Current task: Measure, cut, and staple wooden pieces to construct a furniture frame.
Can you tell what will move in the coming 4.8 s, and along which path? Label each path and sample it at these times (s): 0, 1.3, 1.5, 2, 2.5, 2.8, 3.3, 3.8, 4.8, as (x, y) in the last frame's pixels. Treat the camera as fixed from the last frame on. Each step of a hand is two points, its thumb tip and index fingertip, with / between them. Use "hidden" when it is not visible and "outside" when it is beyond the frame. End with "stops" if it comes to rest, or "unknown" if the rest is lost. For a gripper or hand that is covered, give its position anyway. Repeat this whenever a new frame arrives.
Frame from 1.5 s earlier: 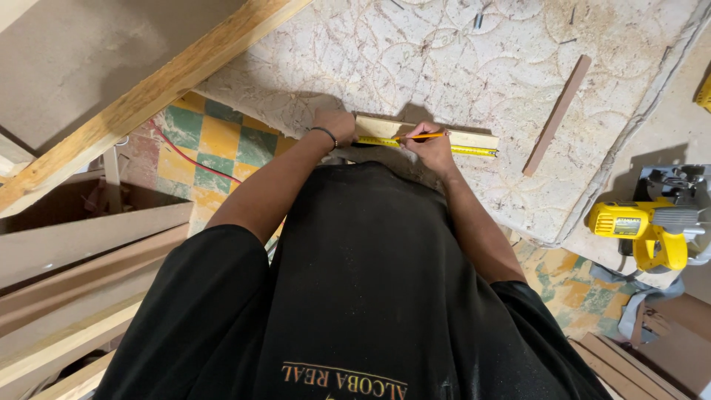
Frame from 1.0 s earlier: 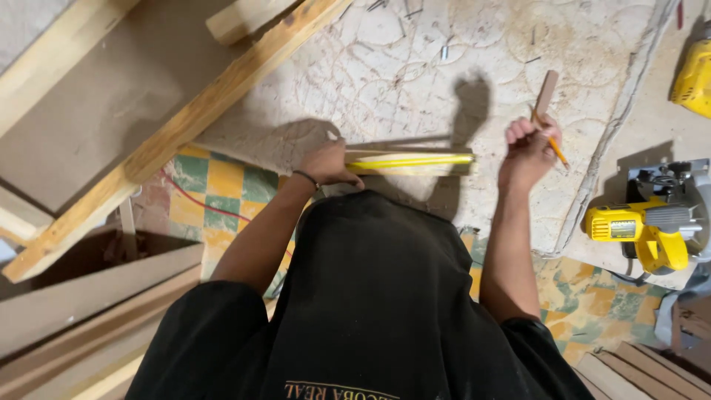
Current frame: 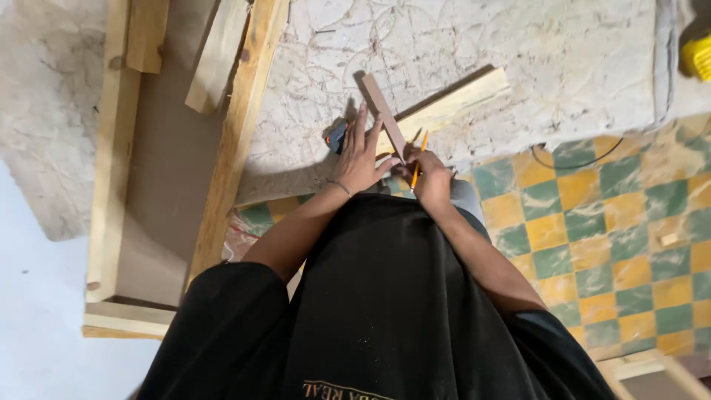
orange pencil: (419, 161) (408, 162) (401, 148) (410, 159) (503, 52) (444, 4) stops
thin brown straightedge strip: (386, 117) (374, 120) (370, 119) (373, 117) (398, 91) (373, 22) stops
thick pale wood block: (442, 111) (442, 111) (442, 111) (442, 111) (442, 111) (454, 113) (608, 158) outside outside
yellow circular saw: (698, 56) (698, 56) (698, 56) (698, 56) (698, 56) (698, 56) (698, 56) outside outside
left hand: (397, 162)/(373, 114) (392, 162)/(377, 115) (392, 167)/(377, 119) (393, 164)/(378, 119) (368, 114)/(365, 96) (406, 148)/(396, 115) (525, 157)/(565, 117) (628, 43)/outside outside
right hand: (403, 170)/(411, 160) (408, 165)/(405, 151) (402, 156)/(400, 142) (409, 167)/(406, 153) (474, 117)/(511, 76) (432, 129)/(468, 109) (559, 151)/(569, 118) outside outside

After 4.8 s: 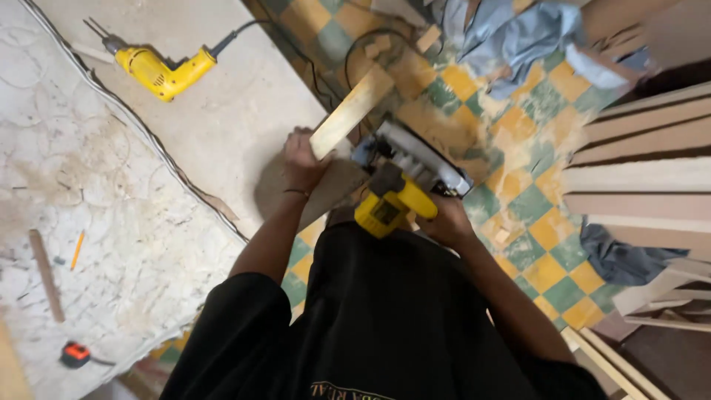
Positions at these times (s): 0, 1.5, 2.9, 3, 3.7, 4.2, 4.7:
thick pale wood block: (348, 114) (355, 107) (356, 101) (356, 100) (361, 99) (364, 98) (342, 133)
yellow circular saw: (407, 183) (371, 160) (369, 154) (369, 152) (361, 147) (351, 135) (423, 129)
left hand: (330, 155)/(312, 138) (329, 161)/(314, 147) (321, 163)/(311, 151) (318, 163)/(312, 153) (318, 166)/(313, 158) (323, 176)/(310, 158) (339, 157)/(317, 144)
right hand: (415, 218)/(416, 207) (370, 193)/(380, 180) (362, 185)/(374, 173) (361, 183)/(372, 171) (350, 173)/(363, 160) (338, 158)/(350, 150) (439, 143)/(437, 153)

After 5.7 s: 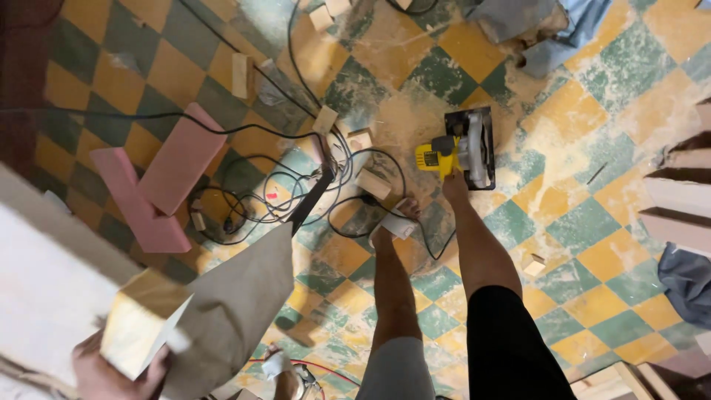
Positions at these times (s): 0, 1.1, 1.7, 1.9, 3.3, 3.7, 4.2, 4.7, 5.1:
thick pale wood block: (144, 322) outside outside outside stops
yellow circular saw: (460, 151) hidden hidden hidden hidden (434, 153) stops
left hand: (164, 347)/(147, 323) outside outside outside outside outside outside outside outside
right hand: (445, 168)/(448, 163) outside outside outside outside outside outside outside outside

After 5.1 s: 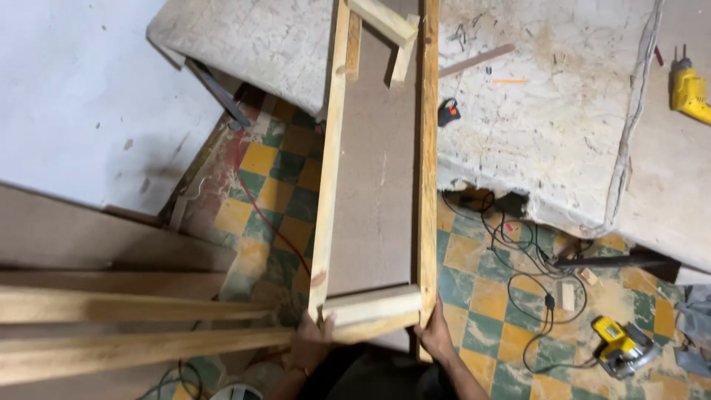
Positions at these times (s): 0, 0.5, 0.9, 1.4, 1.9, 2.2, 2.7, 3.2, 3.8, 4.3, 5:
long wooden frame with brown panel: (380, 111) (377, 124) (352, 114) (364, 173) stops
pneumatic staple gun: (313, 327) (313, 327) (313, 327) (313, 327) (313, 327) (313, 327) (313, 327) (312, 320) outside (468, 389) (622, 184)
red air hose: (267, 222) (267, 222) (267, 222) (267, 222) (267, 222) (267, 222) (267, 222) (267, 222) outside outside (483, 294)
left hand: (333, 319)/(308, 316) (403, 353)/(374, 328) (345, 314)/(329, 294) (359, 306)/(317, 295) outside outside outside outside outside outside (425, 343)/(419, 324)
right hand: (416, 327)/(434, 290) (479, 310)/(485, 270) (429, 281)/(440, 241) (407, 293)/(414, 246) outside/(385, 396) outside outside (317, 336)/(313, 322) outside outside/(470, 390) (599, 195)/(614, 184)

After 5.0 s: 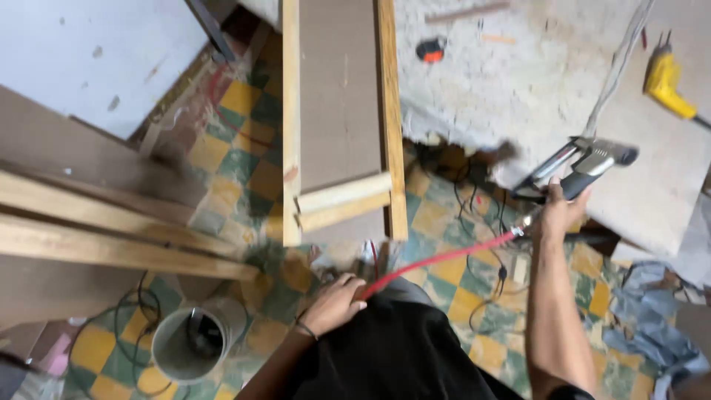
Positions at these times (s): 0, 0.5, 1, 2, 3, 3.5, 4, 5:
pale wooden crosspiece: (344, 192) (351, 180) (329, 161) stops
golden wooden crosspiece: (344, 211) (344, 211) (357, 203) (353, 227) (337, 217) (346, 227) stops
pneumatic staple gun: (578, 167) (472, 81) (471, 97) stops
red air hose: (428, 261) (488, 174) (460, 180) stops
left hand: (362, 301)/(360, 282) (349, 192)/(345, 175) (350, 213)/(344, 198) (347, 230)/(354, 209) (309, 233)/(310, 212) (307, 238)/(304, 220) (317, 232)/(319, 216) (302, 227)/(287, 219)
right hand: (555, 177)/(571, 167) (477, 114)/(461, 94) (388, 204)/(388, 173) (379, 232)/(376, 209) (378, 225)/(374, 201) (386, 234)/(382, 214) (378, 239)/(377, 216) (388, 233)/(392, 216)

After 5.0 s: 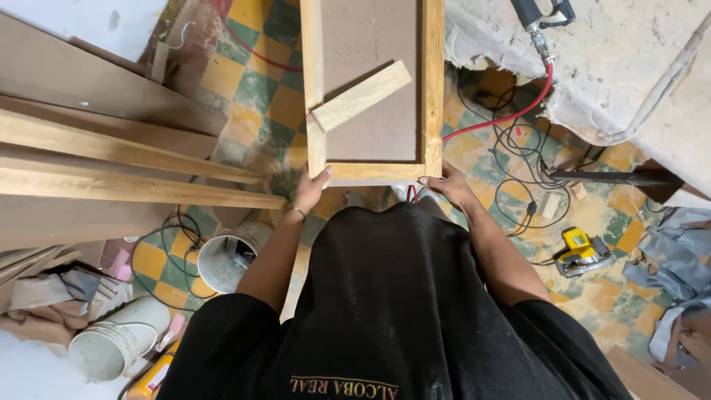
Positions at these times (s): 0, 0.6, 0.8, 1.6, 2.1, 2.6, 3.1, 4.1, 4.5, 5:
golden wooden crosspiece: (374, 171) (373, 176) (371, 179) (374, 175) (370, 176) (365, 176) (367, 176) (369, 180) (381, 182) (385, 182)
pneumatic staple gun: (542, 13) (542, 13) (542, 13) (542, 13) (542, 13) (542, 13) (542, 13) (443, 238) (412, 225) (424, 219)
red air hose: (511, 117) (511, 117) (511, 117) (511, 117) (511, 117) (511, 117) (511, 117) (446, 186) (454, 219) (450, 227)
left hand: (331, 167)/(314, 157) (346, 180)/(350, 171) (343, 177)/(351, 168) (388, 188)/(387, 162) (419, 184)/(415, 166) (414, 186)/(412, 167) (424, 172)/(413, 175) (391, 177)/(422, 177) (397, 188)/(418, 182) (394, 189)/(426, 184)
right hand: (421, 176)/(426, 156) (412, 174)/(408, 167) (411, 175)/(406, 166) (422, 188)/(429, 153) (425, 186)/(432, 151) (433, 177)/(431, 148) (497, 43)/(518, 12) (427, 246)/(445, 240) (398, 228)/(409, 227) (401, 221)/(417, 214)

